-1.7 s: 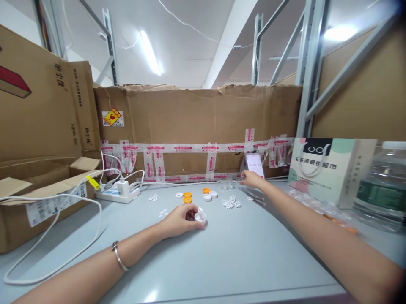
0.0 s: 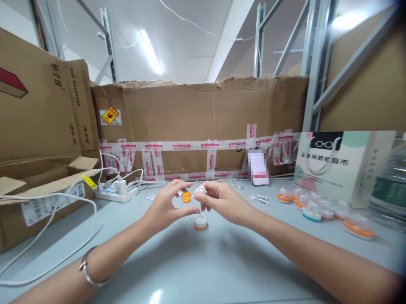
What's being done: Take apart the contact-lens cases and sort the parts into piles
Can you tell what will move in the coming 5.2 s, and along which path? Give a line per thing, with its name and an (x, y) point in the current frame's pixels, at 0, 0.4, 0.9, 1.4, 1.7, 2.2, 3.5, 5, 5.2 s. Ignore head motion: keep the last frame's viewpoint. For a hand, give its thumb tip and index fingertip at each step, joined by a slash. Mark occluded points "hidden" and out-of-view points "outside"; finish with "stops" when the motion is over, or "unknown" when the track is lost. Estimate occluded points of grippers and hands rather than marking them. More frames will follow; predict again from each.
white basket holder stem: (200, 194) (211, 192) (202, 195) (208, 201) (209, 199) (208, 203) (199, 200) (204, 196) (206, 201)
white perforated lens basket: (200, 191) (211, 189) (202, 194) (208, 201) (210, 199) (209, 203) (229, 193) hidden hidden
left hand: (199, 211)/(196, 188) (207, 195)/(212, 192) (200, 197)/(205, 191) (204, 202)/(210, 200) (203, 202)/(209, 201) (203, 208)/(209, 202) (202, 199)/(205, 201) (201, 200)/(208, 193) (202, 204)/(209, 201)
right hand: (195, 195)/(197, 201) (208, 191)/(198, 195) (205, 192)/(194, 191) (206, 198)/(198, 202) (209, 195)/(198, 201) (206, 198)/(198, 203) (225, 195)/(227, 191) (207, 192)/(201, 195) (206, 199)/(198, 196)

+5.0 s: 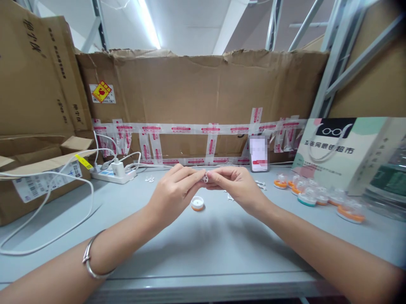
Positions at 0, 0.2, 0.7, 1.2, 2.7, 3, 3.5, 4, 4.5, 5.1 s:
white round case lid: (197, 203) (197, 203) (197, 203) (197, 203) (197, 203) (197, 203) (197, 203) (197, 203) (201, 208) (205, 214)
white basket holder stem: (206, 177) (208, 182) (206, 185) (203, 186) (200, 180) (203, 180) (222, 171) (259, 183) stops
white perforated lens basket: (206, 179) (207, 183) (206, 186) (202, 189) (233, 186) (232, 187) (235, 187) (235, 187) hidden hidden
left hand: (202, 181)/(209, 174) (203, 186)/(210, 182) (201, 188)/(205, 189) (202, 190)/(204, 187) (198, 184)/(203, 179) (200, 184)/(207, 182) (211, 193)/(205, 184) (198, 193)/(199, 191) (206, 217)/(199, 208) (209, 231)/(202, 216)
right hand: (209, 173)/(201, 177) (207, 180)/(199, 177) (206, 183)/(198, 185) (204, 180)/(199, 186) (231, 186)/(233, 187) (229, 189)/(232, 187) (224, 171)/(223, 174) (260, 183)/(261, 183) (206, 207)/(208, 196) (207, 232)/(206, 215)

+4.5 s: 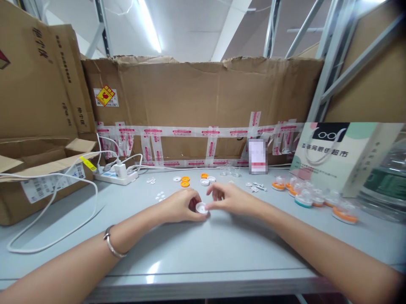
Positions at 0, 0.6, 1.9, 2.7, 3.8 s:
white round case lid: (202, 209) (206, 215) (213, 186) (212, 182) (212, 182)
flat orange disc cover: hidden hidden (203, 217) (204, 208) (203, 200)
small white gear: hidden hidden (204, 216) hidden (206, 205)
left hand: (207, 217)/(201, 209) (210, 231)/(204, 216) (201, 213)/(203, 207) (204, 211)/(201, 210) (169, 175)/(169, 179)
right hand: (207, 208)/(209, 197) (209, 231)/(207, 215) (213, 190)/(213, 184) (202, 217)/(203, 209) (204, 195)/(198, 189)

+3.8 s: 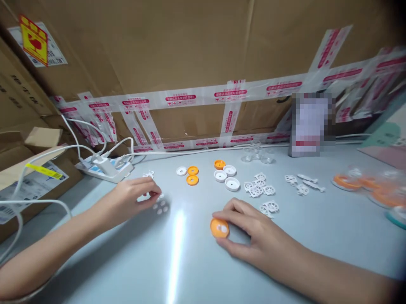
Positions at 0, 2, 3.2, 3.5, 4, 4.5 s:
flat orange disc cover: (219, 228) (219, 225) (219, 225) (218, 223) (219, 228) (219, 241)
small white gear: (223, 229) (222, 224) (222, 224) (220, 222) (222, 215) (224, 208)

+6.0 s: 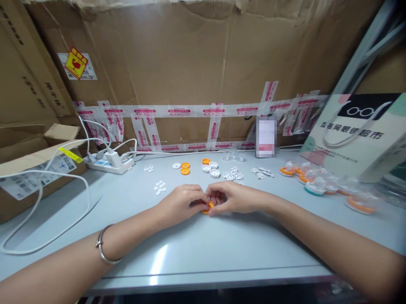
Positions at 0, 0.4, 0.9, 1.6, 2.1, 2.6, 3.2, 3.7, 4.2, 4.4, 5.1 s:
flat orange disc cover: (209, 207) (209, 206) (210, 203) (202, 191) (181, 170) (174, 173) stops
white round gear cap: hidden hidden hidden (203, 204) (203, 204) (203, 204) (203, 204) (203, 204) (180, 188) (171, 183) (148, 167)
orange round case lid: (287, 172) (287, 172) (287, 172) (287, 172) (287, 172) (287, 172) (287, 172) (282, 172) (224, 203) (209, 202) (206, 199)
clear plastic case cup: (289, 165) (289, 165) (289, 165) (289, 165) (289, 165) (289, 165) (289, 165) (284, 165) (227, 192) (211, 191) (208, 191)
white lens basket assembly: hidden hidden hidden hidden hidden hidden hidden hidden (226, 195) (209, 194) (206, 193)
left hand: (207, 208)/(210, 209) (206, 206)/(203, 207) (201, 205)/(196, 210) (140, 167)/(140, 168) (129, 181)/(129, 182) (133, 187)/(134, 188) (137, 192)/(136, 191) (189, 206)/(193, 199) (198, 202)/(203, 207) (173, 178)/(178, 181) (147, 167)/(147, 165)
right hand: (211, 216)/(208, 207) (211, 215)/(211, 207) (209, 211)/(208, 205) (203, 197)/(202, 189) (179, 176)/(180, 170) (175, 170)/(178, 160) (303, 163)/(303, 160) (280, 171)/(288, 167) (227, 202)/(228, 195) (212, 203)/(211, 195) (206, 202)/(208, 196)

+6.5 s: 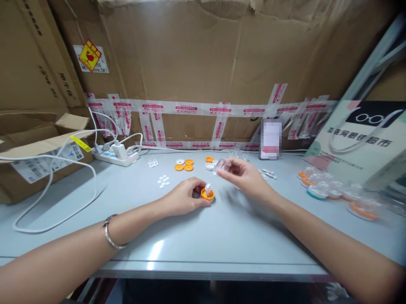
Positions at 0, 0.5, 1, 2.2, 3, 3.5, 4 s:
clear plastic case cup: (222, 166) (238, 154) (243, 157) stops
white lens basket assembly: (208, 187) (206, 187) (206, 187) (213, 173) (215, 162) (214, 171) (214, 173)
left hand: (210, 203)/(209, 193) (208, 203)/(207, 193) (207, 202)/(208, 193) (207, 203)/(212, 193) (214, 167)/(217, 161) (208, 176)/(216, 172) (208, 178)/(214, 174)
right hand: (220, 170)/(220, 166) (235, 161)/(238, 154) (214, 173)/(213, 171) (207, 177)/(213, 176) (216, 165)/(215, 165) (218, 171)/(209, 168) (214, 172)/(208, 172)

